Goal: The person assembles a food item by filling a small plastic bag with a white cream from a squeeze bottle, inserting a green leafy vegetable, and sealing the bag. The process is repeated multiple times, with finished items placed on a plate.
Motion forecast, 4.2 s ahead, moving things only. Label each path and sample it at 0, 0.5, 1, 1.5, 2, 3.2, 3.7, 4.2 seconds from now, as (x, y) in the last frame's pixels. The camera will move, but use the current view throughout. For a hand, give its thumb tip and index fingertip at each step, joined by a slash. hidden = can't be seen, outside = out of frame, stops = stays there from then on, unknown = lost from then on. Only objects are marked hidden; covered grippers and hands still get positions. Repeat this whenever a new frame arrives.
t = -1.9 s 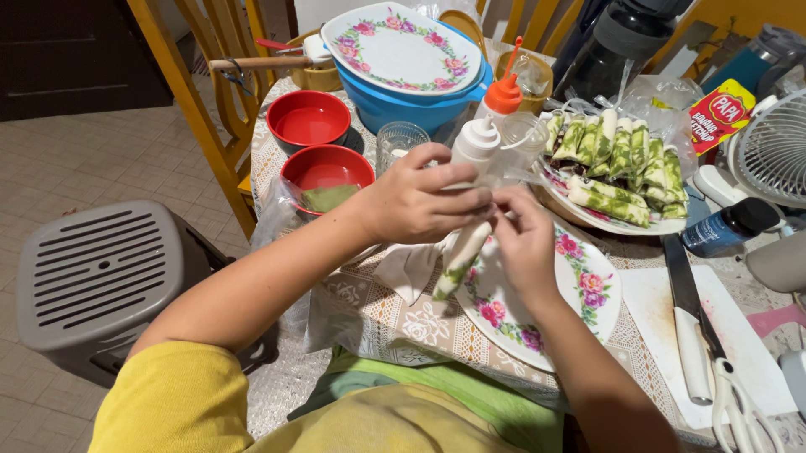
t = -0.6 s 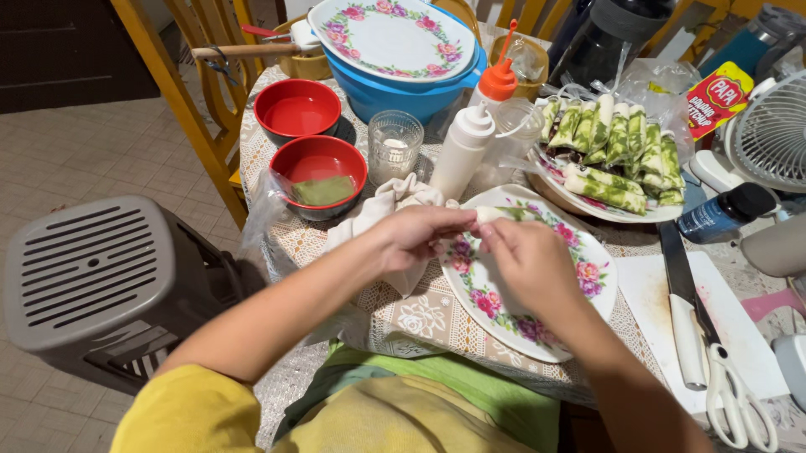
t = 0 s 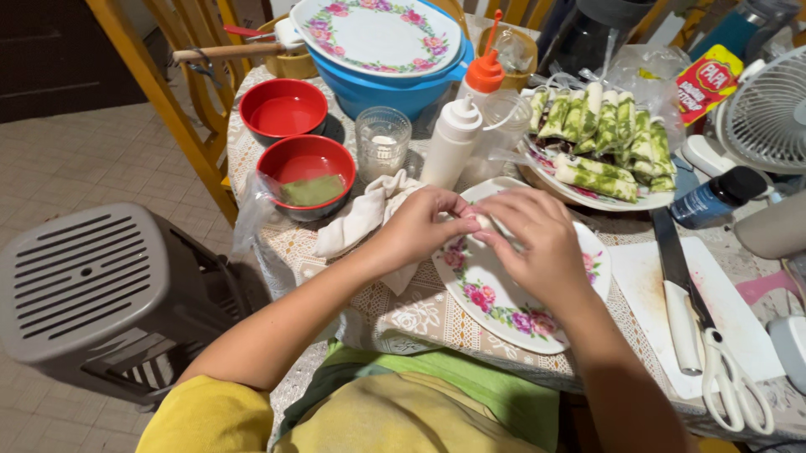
filled white and green plastic tube: (486, 224) (512, 244) (523, 248) (524, 254) (532, 250) (560, 229) (541, 230) (513, 252)
left hand: (478, 227)/(472, 229) (502, 216)/(514, 208) (540, 212)/(532, 207) (545, 217)/(541, 214) (541, 220)/(532, 217) (562, 187)/(573, 212) (536, 169)/(538, 198) (534, 196)/(522, 212)
right hand: (482, 234)/(482, 207) (518, 220)/(522, 218) (545, 217)/(553, 222) (550, 216)/(553, 221) (556, 217)/(563, 224) (585, 225)/(597, 219) (567, 243)/(575, 239) (542, 241)/(558, 242)

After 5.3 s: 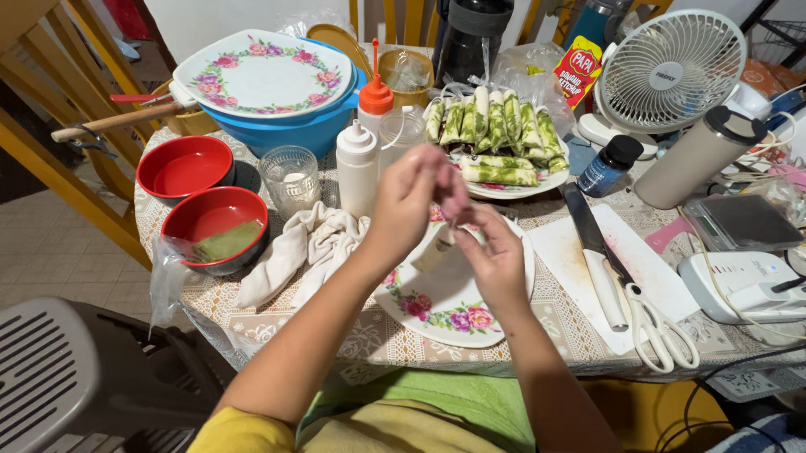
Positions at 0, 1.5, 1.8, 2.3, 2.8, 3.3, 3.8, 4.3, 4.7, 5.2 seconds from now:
filled white and green plastic tube: (435, 250) (490, 179) stops
narrow clear plastic bag with green filling: (220, 243) (220, 243) (220, 243) (220, 243) (207, 250) (210, 246) (197, 205) (250, 226) (331, 240) (335, 245)
left hand: (431, 154)/(439, 182) (411, 223)/(400, 207) (340, 252)/(331, 238) (262, 260)/(252, 252) (157, 281)/(132, 262) (121, 282)/(117, 262) (173, 242)/(178, 237) (195, 166)/(217, 151) (342, 200)/(355, 194) (342, 218)/(354, 224)
right hand: (455, 235)/(460, 211) (546, 188)/(550, 169) (406, 238)/(404, 225) (244, 219)/(245, 214) (234, 251)/(224, 238) (226, 232)/(219, 227) (205, 192)/(202, 185) (291, 233)/(282, 224) (376, 153)/(352, 159) (371, 167)/(366, 166)

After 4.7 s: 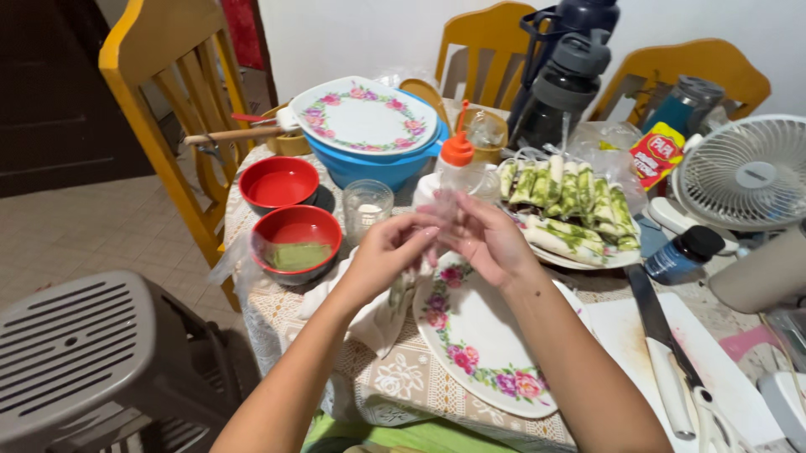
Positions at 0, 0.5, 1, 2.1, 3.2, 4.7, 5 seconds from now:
narrow clear plastic bag with green filling: (411, 268) (412, 273) (411, 281) (398, 222) (413, 239) (411, 251) (411, 252)
white squeeze bottle: (432, 196) (432, 196) (432, 196) (432, 213) (496, 167) (513, 107) (513, 106)
left hand: (430, 233)/(441, 230) (421, 250)/(430, 257) (441, 237)/(450, 233) (404, 197)/(412, 185) (425, 216)/(422, 201) stops
right hand: (467, 197)/(441, 198) (459, 209)/(454, 207) (453, 196)/(460, 198) (428, 251)/(446, 208) (507, 194)/(503, 141) (503, 128)/(479, 111) (502, 130)/(480, 114)

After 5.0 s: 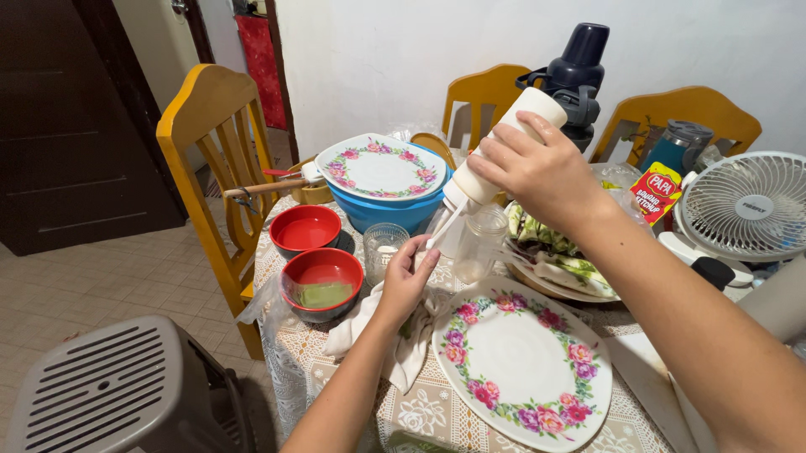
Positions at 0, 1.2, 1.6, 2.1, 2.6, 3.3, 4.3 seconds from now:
narrow clear plastic bag with green filling: (422, 282) (424, 270) (425, 270) (426, 269) (424, 270) (429, 243) (417, 258)
white squeeze bottle: (505, 150) (509, 124) (508, 122) (510, 122) (513, 139) (502, 128) (496, 152)
left hand: (436, 253)/(435, 239) (434, 232)/(453, 227) (436, 227)/(456, 224) (438, 227)/(456, 222) (431, 222)/(453, 223) (436, 198)/(458, 197) (423, 201)/(448, 201)
right hand: (497, 169)/(477, 156) (499, 144)/(475, 137) (495, 140)/(483, 138) (496, 137)/(487, 138) (518, 151)/(486, 135) (526, 119)/(511, 114) (511, 168)/(502, 126)

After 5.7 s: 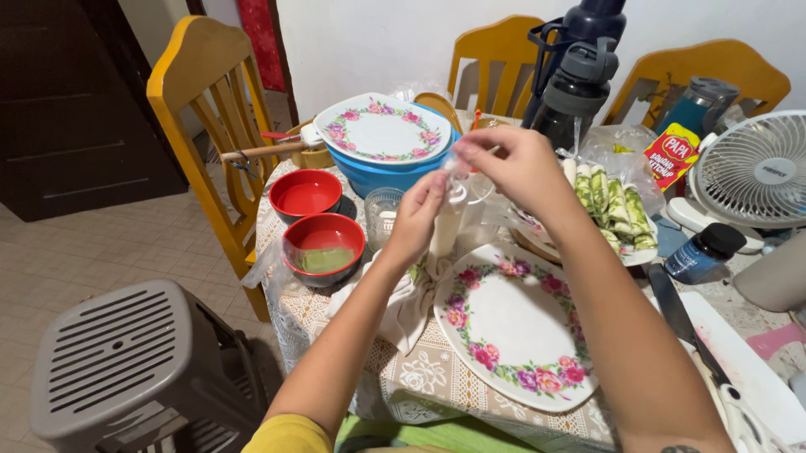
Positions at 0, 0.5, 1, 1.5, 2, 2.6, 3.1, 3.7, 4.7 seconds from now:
left hand: (439, 179)/(459, 174) (447, 166)/(467, 164) (458, 188)/(468, 196) (451, 211)/(457, 214) (443, 210)/(455, 215) (431, 201)/(455, 204) (451, 191)/(457, 207) (452, 202)/(469, 221) (425, 194)/(450, 209)
right hand: (462, 148)/(464, 142) (453, 162)/(458, 156) (461, 161)/(460, 161) (463, 152)/(459, 153) (469, 118)/(461, 120) (451, 163)/(435, 171) (451, 153)/(443, 179) (465, 133)/(465, 157) (440, 168)/(420, 165)

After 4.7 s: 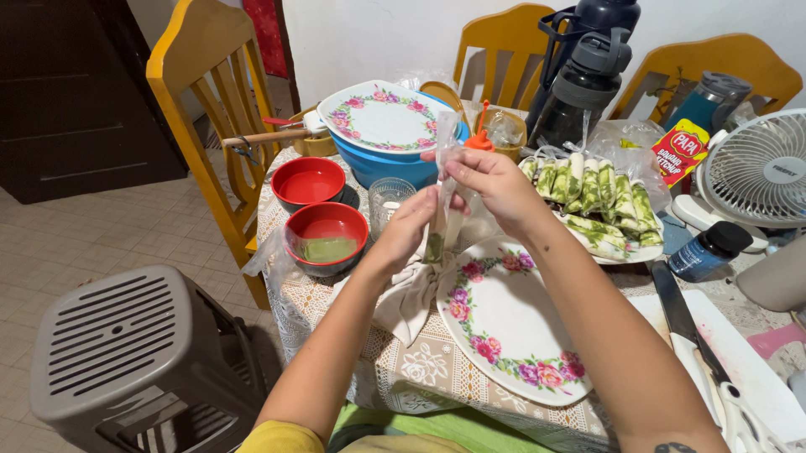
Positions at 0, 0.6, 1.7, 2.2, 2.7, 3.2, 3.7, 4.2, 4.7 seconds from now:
narrow clear plastic bag with green filling: (440, 215) (432, 232) (435, 230) (424, 229) (426, 236) (432, 238) (430, 235) (432, 236) (436, 225)
left hand: (433, 190)/(458, 206) (445, 195)/(458, 199) (438, 187)/(445, 177) (436, 180)/(435, 180) (449, 186)/(435, 181) (444, 178)/(446, 174) (438, 167)/(438, 164) (440, 169)/(442, 166) (451, 234)/(456, 227)
right hand: (450, 165)/(429, 161) (456, 162)/(446, 158) (458, 154)/(455, 159) (458, 159)/(462, 134) (451, 178)/(454, 171) (445, 190)/(454, 186) (457, 183)/(474, 165) (462, 174)/(465, 167) (475, 157)/(466, 154)

